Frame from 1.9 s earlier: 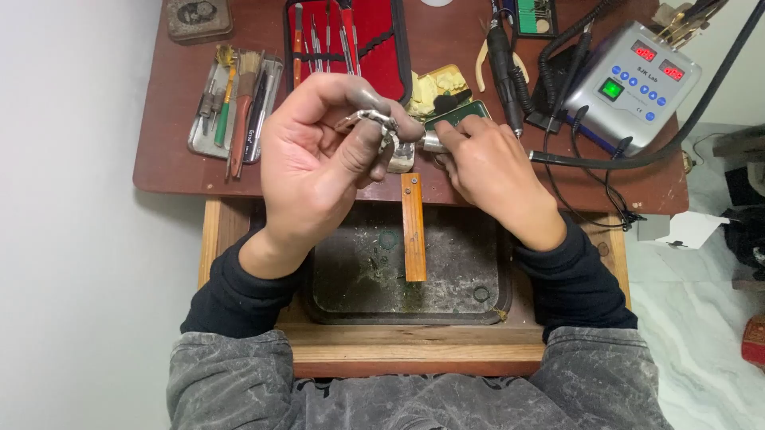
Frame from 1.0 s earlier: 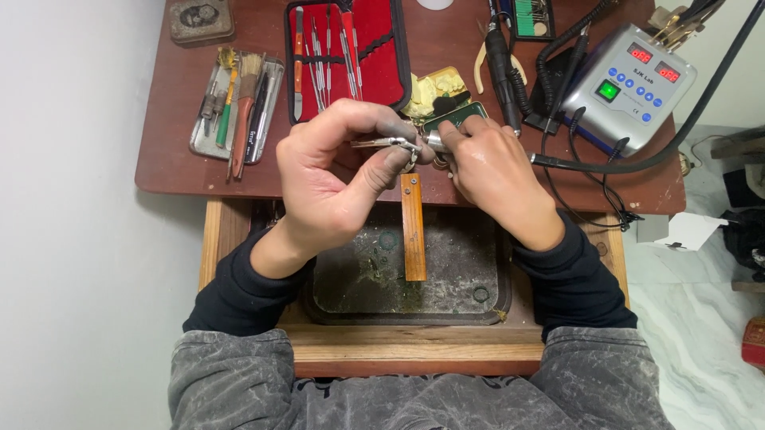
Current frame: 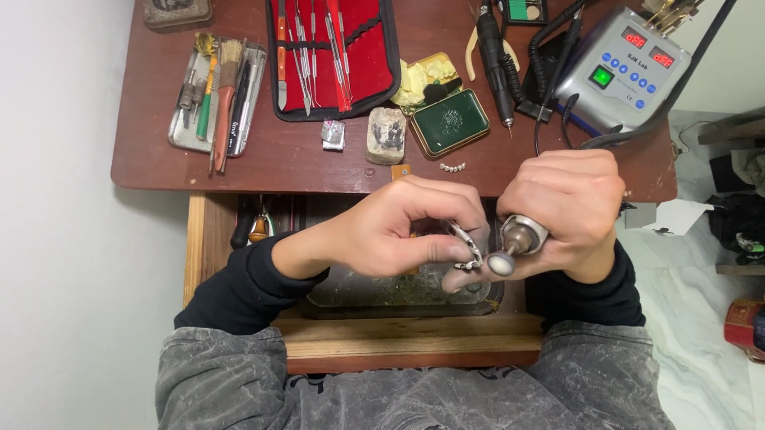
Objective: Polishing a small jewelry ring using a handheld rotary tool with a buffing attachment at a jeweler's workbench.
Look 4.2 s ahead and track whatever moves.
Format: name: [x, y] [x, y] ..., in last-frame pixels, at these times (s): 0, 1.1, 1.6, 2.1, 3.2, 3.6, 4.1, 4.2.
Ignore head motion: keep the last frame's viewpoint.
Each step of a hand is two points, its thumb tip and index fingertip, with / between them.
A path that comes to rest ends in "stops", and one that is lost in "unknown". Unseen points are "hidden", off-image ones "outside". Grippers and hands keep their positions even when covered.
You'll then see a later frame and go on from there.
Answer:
rotary handpiece with buffing wheel: [521, 235] [514, 240] [517, 242] [521, 242] [519, 236] [518, 237] [521, 248] [533, 250]
left hand: [471, 250]/[479, 249] [477, 263]/[483, 260] [476, 260]/[484, 257] [476, 252]/[482, 253] [476, 260]/[485, 254] [476, 262]/[487, 259] stops
right hand: [474, 269]/[510, 221] [474, 274]/[509, 222] [484, 278]/[510, 222] [488, 273]/[515, 221] [475, 282]/[516, 217] [470, 282]/[512, 219] [489, 281]/[516, 226] [496, 284]/[524, 228]

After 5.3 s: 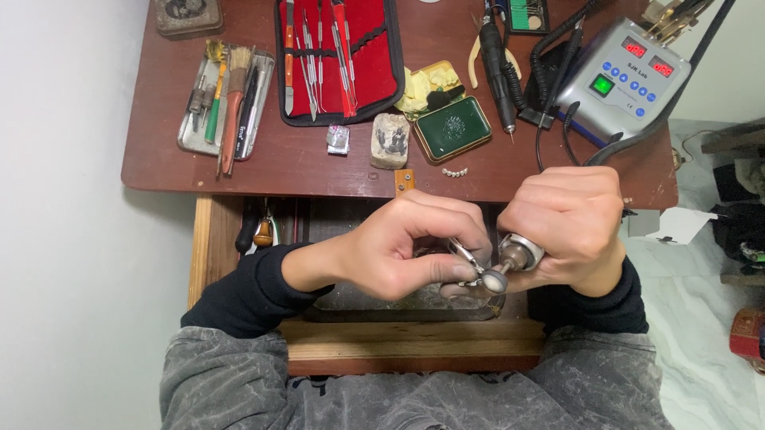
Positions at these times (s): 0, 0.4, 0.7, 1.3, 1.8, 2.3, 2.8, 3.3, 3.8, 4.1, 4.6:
silver openwork ring: [473, 265] [472, 264] [473, 265] [472, 269] [473, 271] [474, 268] [474, 217] [488, 227] [494, 241] stops
rotary handpiece with buffing wheel: [518, 252] [515, 248] [520, 245] [522, 247] [514, 247] [518, 248] [526, 265] [548, 278] [566, 297] [563, 298] [556, 292]
left hand: [475, 269]/[483, 267] [474, 269]/[483, 264] [475, 270]/[482, 266] [468, 272]/[483, 270] [472, 274]/[487, 268] [471, 269]/[485, 264] [461, 217]/[466, 202] [475, 227]/[481, 212] [479, 239]/[487, 227] [480, 240]/[485, 225] [471, 233]/[481, 220]
right hand: [485, 282]/[516, 234] [478, 279]/[512, 231] [474, 287]/[513, 227] [458, 294]/[514, 233] [450, 287]/[511, 236] [461, 278]/[513, 238] [474, 220]/[485, 199] [486, 245]/[498, 223] [495, 274]/[507, 227] [489, 270]/[508, 230] [483, 257]/[504, 229]

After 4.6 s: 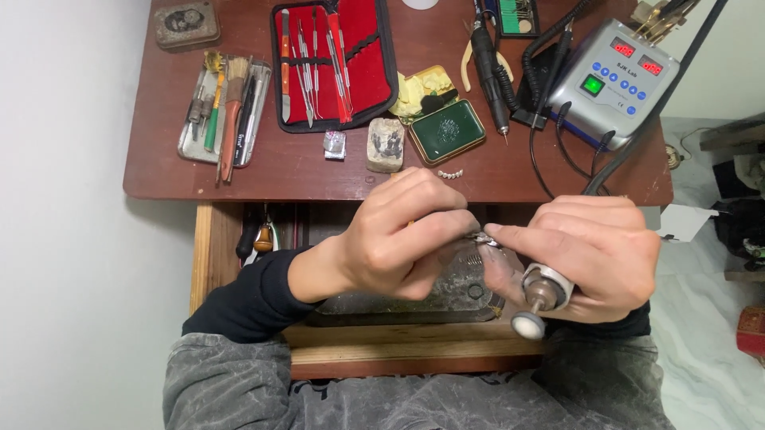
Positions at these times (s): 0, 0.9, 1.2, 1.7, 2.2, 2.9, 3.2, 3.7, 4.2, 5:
silver openwork ring: [483, 239] [472, 245] [465, 243] [465, 257] [467, 265] [464, 258] [464, 257] [452, 221] [457, 229] [465, 239]
rotary handpiece with buffing wheel: [545, 288] [523, 236] [512, 232] [508, 248] [507, 253] [508, 243] [511, 237] [516, 201] [520, 224] [507, 233]
left hand: [461, 232]/[471, 219] [463, 244]/[478, 237] [461, 243]/[472, 241] [458, 256]/[475, 252] [462, 262]/[476, 261] [459, 256]/[480, 256] [459, 260]/[481, 253] [447, 224]/[462, 218] [453, 227]/[468, 226] [462, 238]/[474, 239]
right hand: [473, 255]/[494, 228] [449, 277]/[512, 222] [458, 262]/[506, 220] [476, 274]/[505, 233] [475, 280]/[504, 236] [465, 272]/[505, 227] [453, 273]/[506, 223] [487, 219]/[499, 172] [440, 266]/[513, 216] [446, 262]/[505, 223]

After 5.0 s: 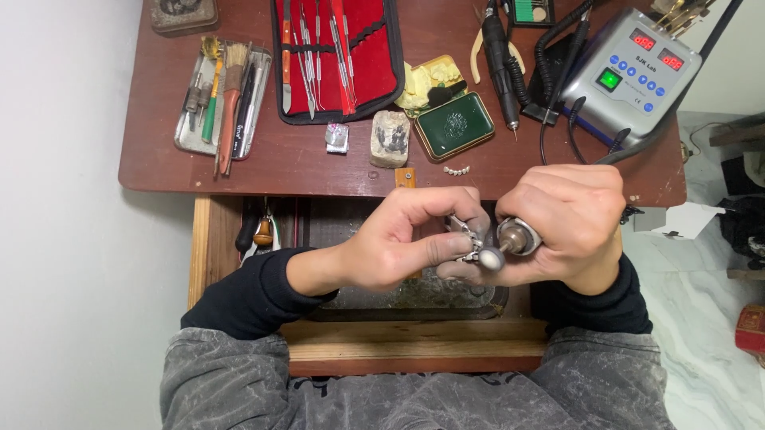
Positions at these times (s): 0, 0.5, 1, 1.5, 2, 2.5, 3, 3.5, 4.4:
silver openwork ring: [472, 242] [476, 246] [476, 251] [477, 258] [477, 259] [477, 260] [477, 262] [477, 269] [477, 269]
left hand: [470, 242]/[481, 242] [472, 244]/[485, 243] [473, 251]/[483, 249] [472, 258]/[488, 253] [476, 258]/[486, 256] [473, 258]/[485, 253] [471, 261]/[485, 259] [472, 269]/[487, 266] [475, 269]/[489, 264]
right hand: [452, 266]/[514, 225] [462, 273]/[513, 230] [458, 279]/[513, 226] [470, 285]/[518, 218] [468, 289]/[515, 224] [470, 292]/[516, 224] [472, 295]/[519, 222] stops

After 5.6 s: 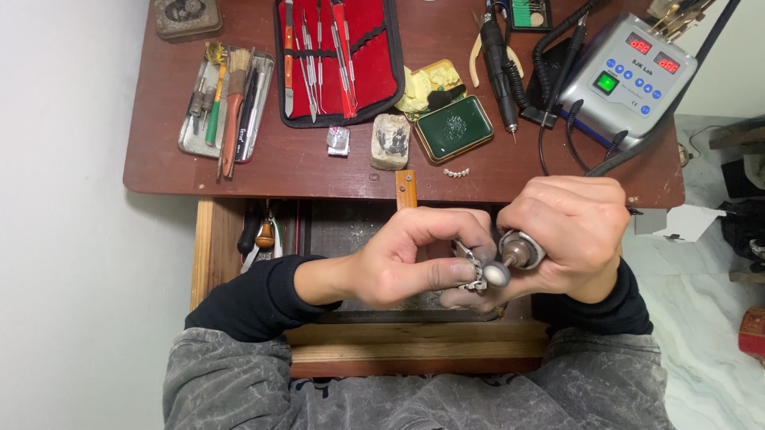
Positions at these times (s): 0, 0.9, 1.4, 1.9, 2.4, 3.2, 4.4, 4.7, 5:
silver openwork ring: [476, 269] [477, 266] [476, 265] [476, 264] [477, 263] [475, 259] [474, 259] [474, 262] [449, 224]
rotary handpiece with buffing wheel: [519, 250] [525, 247] [521, 246] [519, 242] [536, 254] [519, 247] [519, 237] [524, 244] [538, 225]
left hand: [472, 270]/[487, 267] [470, 265]/[484, 263] [473, 263]/[485, 258] [471, 263]/[482, 255] [469, 260]/[484, 253] [467, 259]/[484, 254] [466, 260]/[482, 250] [466, 261]/[482, 257] [444, 226]/[459, 224]
right hand: [473, 303]/[513, 230] [473, 293]/[513, 231] [466, 288]/[511, 230] [464, 286]/[512, 228] [480, 279]/[522, 238] [465, 291]/[514, 235] [466, 288]/[515, 227] [465, 290]/[515, 230] [457, 282]/[524, 227]

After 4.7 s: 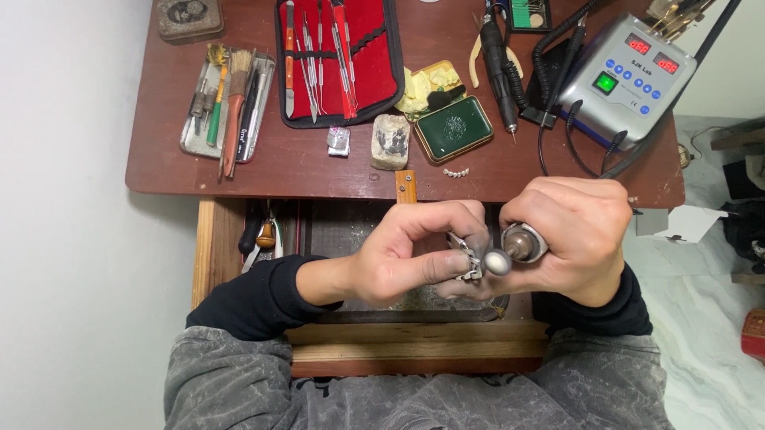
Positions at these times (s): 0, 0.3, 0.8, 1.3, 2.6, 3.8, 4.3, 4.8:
silver openwork ring: [472, 260] [447, 222] [390, 127] [407, 139] [468, 220] [485, 244] [483, 240] [465, 223]
rotary handpiece with buffing wheel: [522, 242] [536, 224] [468, 150] [468, 147] [533, 280] [557, 289] [561, 280] [558, 236]
left hand: [464, 260]/[481, 255] [442, 224]/[458, 222] [382, 122]/[392, 116] [404, 142]/[410, 130] [451, 217]/[458, 208] [444, 221]/[476, 225] [451, 214]/[474, 225] [456, 218]/[473, 209]
right hand: [463, 289]/[514, 229] [455, 281]/[523, 226] [436, 143]/[453, 149] [435, 140]/[449, 144] [477, 236]/[484, 212] [484, 250]/[496, 235] [486, 248]/[496, 237] [484, 262]/[520, 208]

